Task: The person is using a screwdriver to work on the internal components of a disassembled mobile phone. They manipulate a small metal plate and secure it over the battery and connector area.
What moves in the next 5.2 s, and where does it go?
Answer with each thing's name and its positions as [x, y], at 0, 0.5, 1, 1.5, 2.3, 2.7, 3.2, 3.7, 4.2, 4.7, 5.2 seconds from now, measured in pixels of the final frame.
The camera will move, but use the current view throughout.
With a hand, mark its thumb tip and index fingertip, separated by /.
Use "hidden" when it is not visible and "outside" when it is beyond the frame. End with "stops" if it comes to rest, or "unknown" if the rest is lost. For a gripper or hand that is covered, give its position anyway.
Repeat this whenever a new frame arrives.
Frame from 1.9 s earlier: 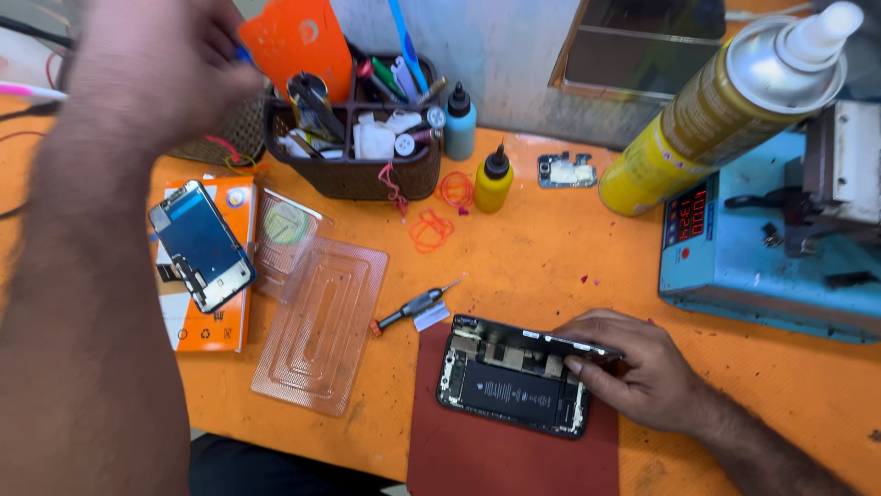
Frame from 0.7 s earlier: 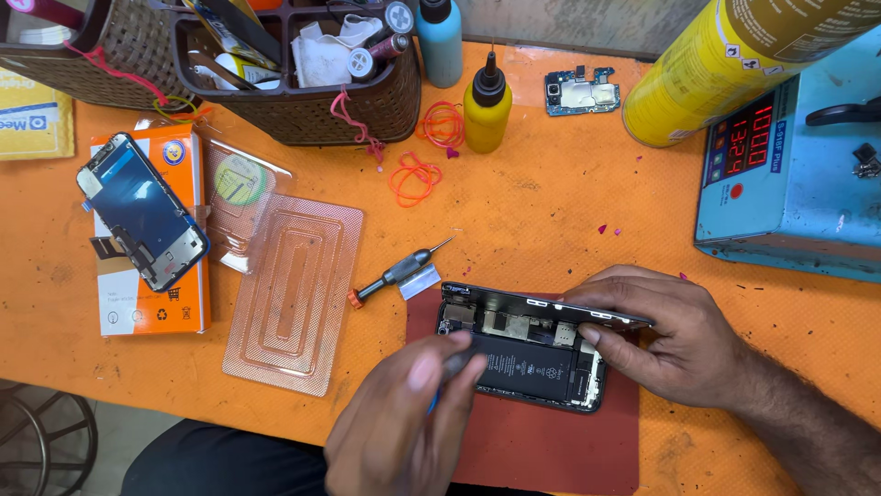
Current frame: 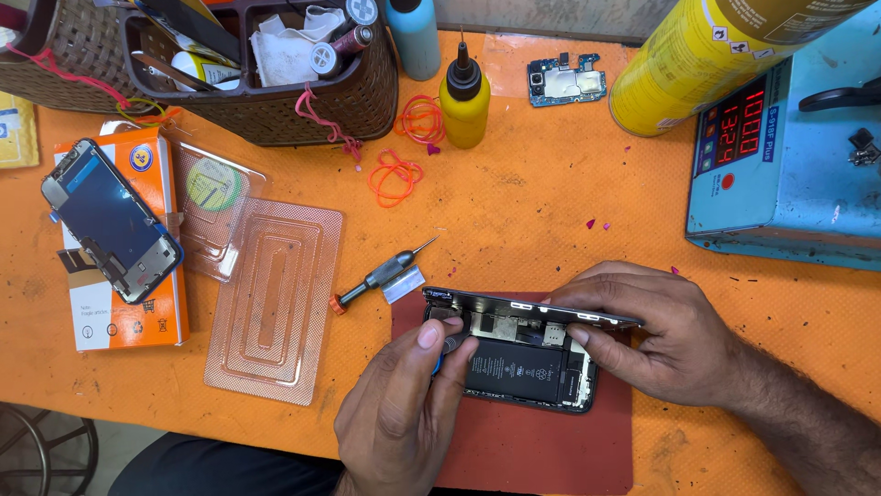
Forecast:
silver screwdriver with blue cap: [446, 350] [451, 344] [456, 338] hidden hidden hidden hidden [330, 324] [276, 306] [287, 307] [287, 310]
left hand: [468, 343]/[426, 326] [468, 348]/[463, 331] [478, 344]/[447, 332] [487, 355]/[473, 327] [487, 370]/[484, 345] [472, 346]/[478, 323] [474, 349]/[458, 324] [386, 340]/[234, 299] [349, 319]/[333, 289] [363, 323]/[335, 285] [355, 322]/[336, 291]

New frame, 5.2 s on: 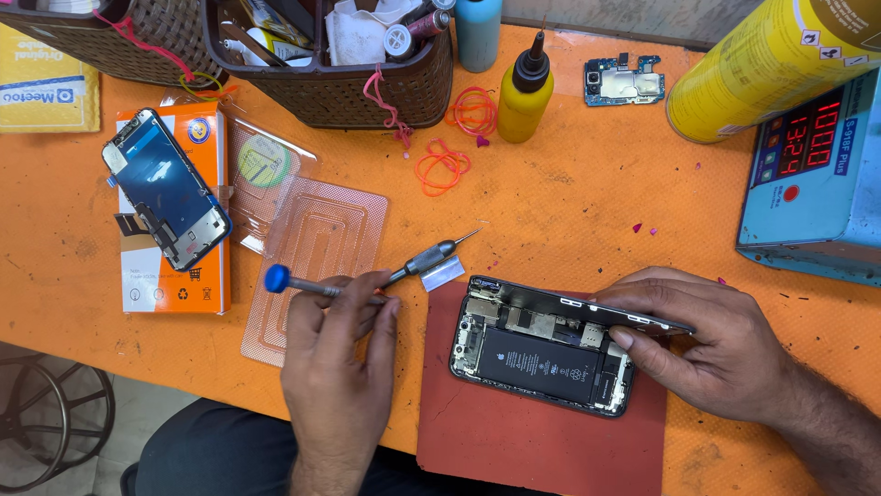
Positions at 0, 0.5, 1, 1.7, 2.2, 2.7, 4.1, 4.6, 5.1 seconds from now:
silver screwdriver with blue cap: [328, 291] [432, 342] [528, 339] [543, 348] [560, 351] [540, 346] [472, 319] [304, 287] [316, 291]
left hand: [392, 308]/[377, 276] [478, 347]/[369, 331] [539, 344]/[512, 322] [545, 369]/[573, 348] [559, 393]/[585, 356] [553, 363]/[572, 341] [512, 343]/[419, 284] [374, 302]/[366, 274] [395, 310]/[375, 276]

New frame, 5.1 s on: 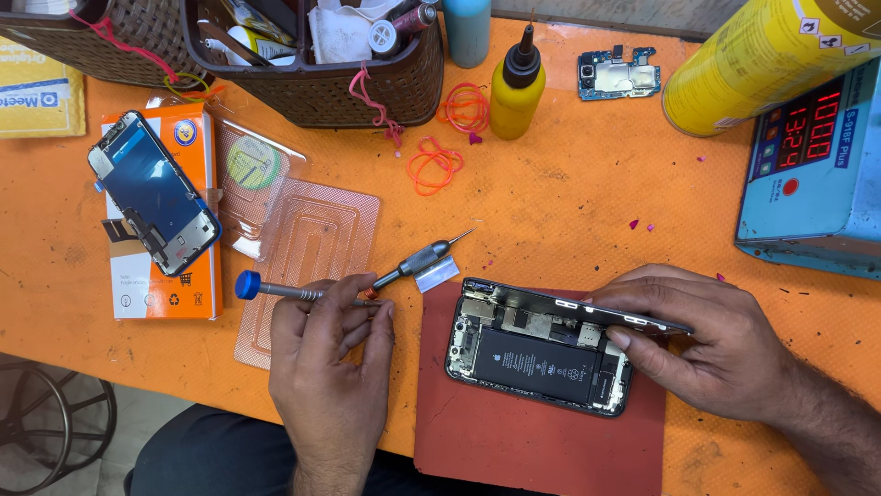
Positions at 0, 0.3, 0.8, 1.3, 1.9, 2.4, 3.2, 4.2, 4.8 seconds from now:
silver screwdriver with blue cap: [306, 295] [307, 292] [406, 345] [522, 351] [535, 361] [560, 364] [556, 362] [489, 333] [304, 296]
left hand: [387, 313]/[365, 279] [389, 312]/[366, 279] [466, 344]/[330, 332] [543, 351]/[508, 325] [548, 366]/[578, 352] [572, 399]/[599, 368] [563, 374]/[599, 354] [521, 346]/[449, 291] [372, 307]/[357, 274]

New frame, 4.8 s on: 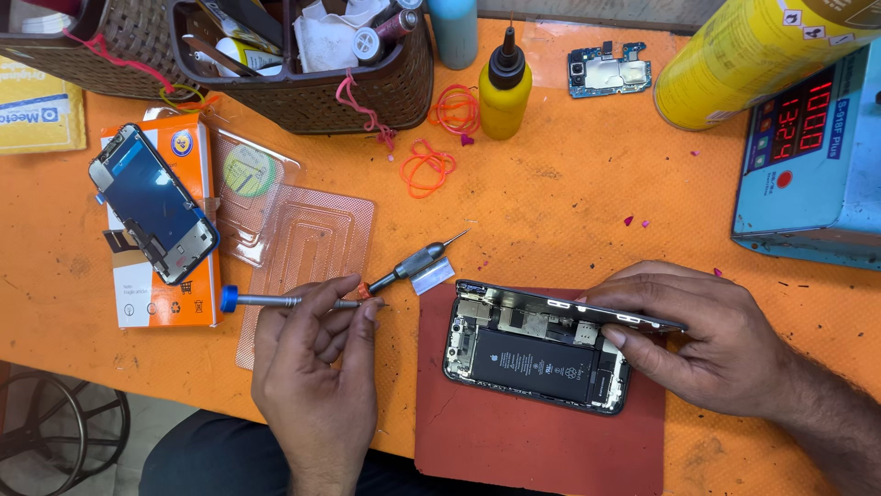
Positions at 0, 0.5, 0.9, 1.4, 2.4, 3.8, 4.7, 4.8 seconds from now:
silver screwdriver with blue cap: [296, 302] [309, 301] [308, 298] [306, 297] [470, 332] [504, 353] [480, 345] [471, 344]
left hand: [364, 311]/[348, 279] [385, 313]/[362, 288] [385, 313]/[360, 289] [385, 311]/[357, 287] [499, 329]/[450, 323] [528, 341]/[538, 333] [513, 330]/[510, 329] [515, 331]/[497, 327]

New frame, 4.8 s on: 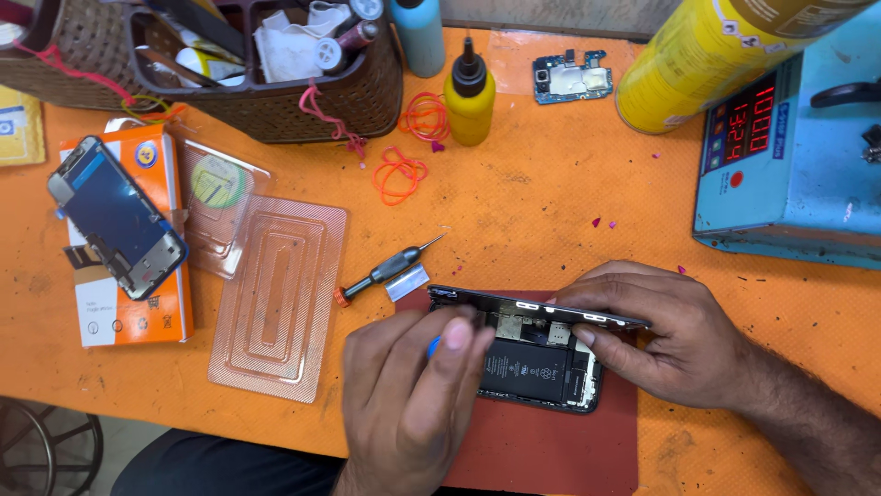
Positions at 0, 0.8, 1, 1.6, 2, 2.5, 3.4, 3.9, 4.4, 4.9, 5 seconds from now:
silver screwdriver with blue cap: [439, 344] [429, 357] [439, 352] [435, 343] [433, 338] [319, 332] [268, 333] [283, 330] [284, 327] [250, 341] [262, 338]
left hand: [485, 330]/[460, 326] [466, 344]/[446, 331] [470, 359]/[456, 344] [476, 341]/[456, 327] [465, 331]/[403, 311] [371, 337]/[245, 285] [338, 323]/[315, 291] [355, 316]/[324, 291] [363, 314]/[325, 295] [332, 314]/[278, 281] [339, 322]/[234, 285]

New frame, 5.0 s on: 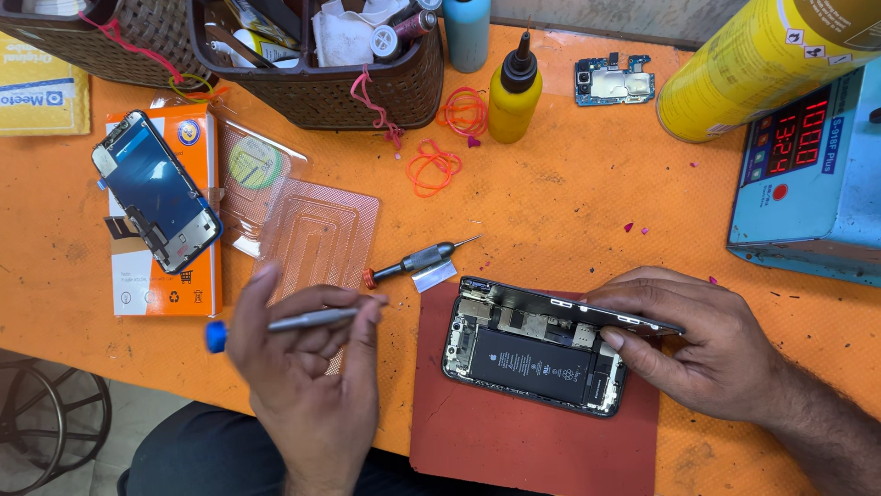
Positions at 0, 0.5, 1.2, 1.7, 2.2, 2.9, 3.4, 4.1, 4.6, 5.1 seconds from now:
silver screwdriver with blue cap: [295, 322] [483, 354] [544, 333] [533, 351] [568, 346] hidden hidden hidden hidden [473, 334]
left hand: [367, 313]/[272, 268] [515, 349]/[442, 335] [550, 339]/[534, 319] [558, 346]/[569, 324] [576, 349]/[612, 323] [576, 350]/[598, 306] [566, 364]/[611, 320] [574, 368]/[613, 338] [569, 366]/[604, 332] [516, 344]/[436, 279]

